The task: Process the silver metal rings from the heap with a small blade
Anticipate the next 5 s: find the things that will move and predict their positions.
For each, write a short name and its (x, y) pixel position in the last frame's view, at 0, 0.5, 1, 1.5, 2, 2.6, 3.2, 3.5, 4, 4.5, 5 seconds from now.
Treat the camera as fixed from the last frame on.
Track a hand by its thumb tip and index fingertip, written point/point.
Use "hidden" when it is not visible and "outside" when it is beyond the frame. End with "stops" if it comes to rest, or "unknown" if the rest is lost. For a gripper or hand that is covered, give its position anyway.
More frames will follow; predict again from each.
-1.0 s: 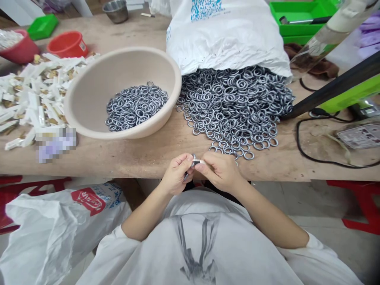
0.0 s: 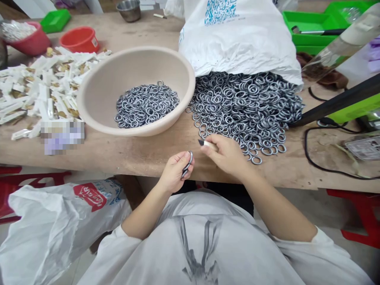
small blade with white handle: (207, 144) (204, 163) (207, 161) (204, 167) (206, 154) (213, 147) (220, 152) (217, 155) (213, 163) (213, 166) (213, 160)
bunch of silver metal rings: (188, 164) (193, 166) (193, 169) (194, 169) (196, 172) (196, 164) (203, 157) (203, 159) (203, 161) stops
left hand: (192, 152)/(191, 163) (199, 155)/(192, 165) (199, 158)/(195, 169) (200, 159)/(194, 170) (201, 163)/(200, 171) (199, 148)/(199, 156) (207, 152)/(204, 158) (208, 152)/(201, 160) (205, 154)/(200, 162) (206, 157)/(201, 165) (207, 160)/(202, 171)
right hand: (197, 146)/(206, 148) (199, 166)/(210, 170) (203, 159)/(213, 167) (198, 168)/(212, 174) (196, 151)/(202, 158) (206, 147)/(209, 158) (210, 148)/(211, 146) (208, 154)/(206, 151) (211, 164)/(223, 172) (211, 168)/(221, 175) (212, 159)/(222, 171)

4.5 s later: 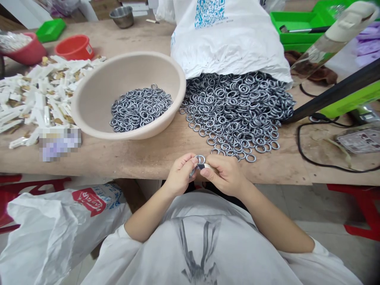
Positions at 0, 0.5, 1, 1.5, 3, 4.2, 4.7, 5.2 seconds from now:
small blade with white handle: (204, 166) (205, 161) (218, 154) (208, 156) (232, 150) (223, 139) (229, 141) (226, 150)
left hand: (199, 158)/(195, 166) (199, 161)/(197, 172) (197, 157)/(200, 164) (205, 162)/(201, 169) (207, 127)/(207, 114) (201, 140)/(203, 138) (201, 146)/(201, 142) (208, 144)/(204, 145)
right hand: (202, 168)/(214, 175) (203, 159)/(215, 171) (206, 153)/(204, 159) (205, 160)/(200, 157) (229, 151)/(227, 149) (217, 139)/(216, 142) (223, 140)/(222, 145) (211, 149)/(213, 154)

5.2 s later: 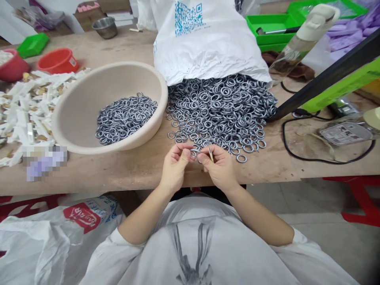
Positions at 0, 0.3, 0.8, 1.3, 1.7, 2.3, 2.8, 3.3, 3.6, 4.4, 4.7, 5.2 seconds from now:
small blade with white handle: (211, 154) (204, 161) (199, 166) (197, 172) (199, 155) (183, 147) (195, 157) (197, 161) (191, 169) (192, 159) (194, 160) (198, 163)
pair of silver metal rings: (192, 154) (194, 160) (191, 164) (192, 169) (196, 182) (165, 169) (177, 166) (186, 162) (186, 164) (187, 170) (110, 115) hidden
left hand: (192, 150)/(191, 151) (192, 159)/(196, 165) (191, 159)/(192, 172) (192, 163)/(191, 174) (192, 172)/(192, 188) (166, 165)/(171, 159) (185, 161)/(183, 163) (189, 159)/(188, 168) (186, 159)/(183, 171) (190, 168)/(186, 180) (111, 116)/(110, 99) (179, 152)/(178, 151)
right hand: (196, 155)/(199, 159) (191, 166)/(191, 159) (199, 166)/(204, 173) (196, 175)/(205, 180) (195, 158)/(206, 170) (183, 152)/(183, 147) (182, 164)/(194, 166) (185, 164)/(188, 161) (189, 170)/(200, 177) (190, 160)/(203, 170) (206, 146)/(210, 159) (212, 149)/(212, 161)

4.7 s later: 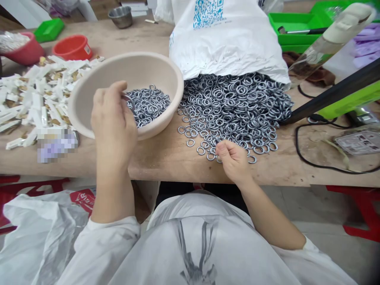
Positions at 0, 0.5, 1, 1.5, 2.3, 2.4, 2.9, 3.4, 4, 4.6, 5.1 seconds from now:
small blade with white handle: (206, 156) (209, 159) (213, 162) (214, 154) (205, 150) (199, 150) (211, 149) (203, 161) (202, 144) (211, 149) (203, 162)
handful of silver metal rings: (191, 142) (188, 143) (200, 158) (200, 161) (196, 170) (185, 164) (201, 161) (199, 156) (188, 164) (200, 160) (197, 164)
left hand: (128, 105)/(129, 87) (187, 148)/(186, 146) (195, 154)/(198, 162) (198, 155)/(198, 167) (194, 165)/(198, 170) (185, 159)/(189, 157) (200, 159)/(199, 169) (202, 155)/(195, 164) (193, 159)/(195, 159) (201, 156)/(197, 169) (201, 154)/(194, 168)
right hand: (219, 142)/(220, 157) (225, 146)/(222, 159) (200, 159)/(210, 169) (206, 159)/(205, 156) (200, 153)/(205, 153) (202, 151)/(203, 151) (201, 151)/(205, 157) (204, 162)/(209, 168) (203, 149)/(206, 143) (199, 151)/(201, 154) (200, 166)/(205, 171)

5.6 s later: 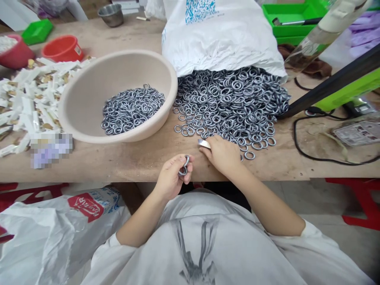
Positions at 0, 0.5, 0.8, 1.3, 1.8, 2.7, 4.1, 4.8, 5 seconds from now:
small blade with white handle: (204, 143) (208, 148) (208, 150) (202, 162) (208, 145) (208, 155) (197, 141) (207, 145) (208, 148)
handful of silver metal rings: (184, 166) (194, 163) (196, 162) (195, 166) (181, 166) (193, 152) (178, 165) (193, 158) (195, 164)
left hand: (190, 157)/(192, 161) (194, 150)/(196, 158) (199, 150)/(195, 162) (200, 152)/(192, 167) (189, 155)/(190, 156) (197, 149)/(195, 154) (182, 155)/(182, 166) (203, 157)/(198, 165) (200, 156)/(198, 163)
right hand: (203, 149)/(208, 145) (200, 147)/(201, 157) (203, 151)/(200, 149) (202, 163)/(211, 172) (205, 151)/(213, 146) (196, 155)/(197, 156) (190, 147)/(193, 143) (198, 145)/(204, 155) (197, 149)/(202, 161)

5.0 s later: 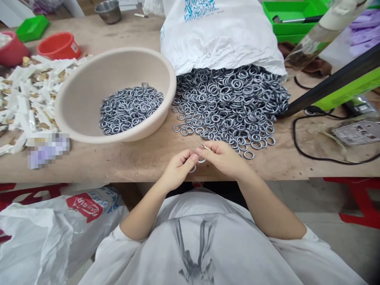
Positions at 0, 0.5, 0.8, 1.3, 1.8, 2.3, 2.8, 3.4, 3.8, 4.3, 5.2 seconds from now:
small blade with white handle: (207, 148) (199, 158) (207, 140) (186, 129) (203, 158) (208, 150) (192, 166) (187, 128) (203, 156) (208, 151) (186, 131)
handful of silver metal rings: (194, 165) (191, 164) (194, 175) (165, 165) (193, 159) (189, 166) (187, 165) (170, 162) (188, 164) (193, 168) (178, 168)
left hand: (199, 156)/(197, 163) (197, 152)/(190, 161) (200, 162)/(193, 172) (165, 156)/(170, 155) (193, 151)/(193, 159) (193, 153)/(188, 167) (187, 149)/(186, 164) (171, 152)/(176, 151) (189, 151)/(190, 160) (197, 157)/(197, 165) (183, 156)/(186, 158)
right hand: (196, 149)/(201, 161) (198, 157)/(202, 163) (205, 141)/(212, 154) (186, 131)/(187, 132) (193, 159)/(196, 147) (200, 152)/(199, 159) (186, 169)/(201, 175) (188, 131)/(189, 132) (185, 157)/(201, 164) (196, 153)/(194, 156) (192, 131)/(193, 130)

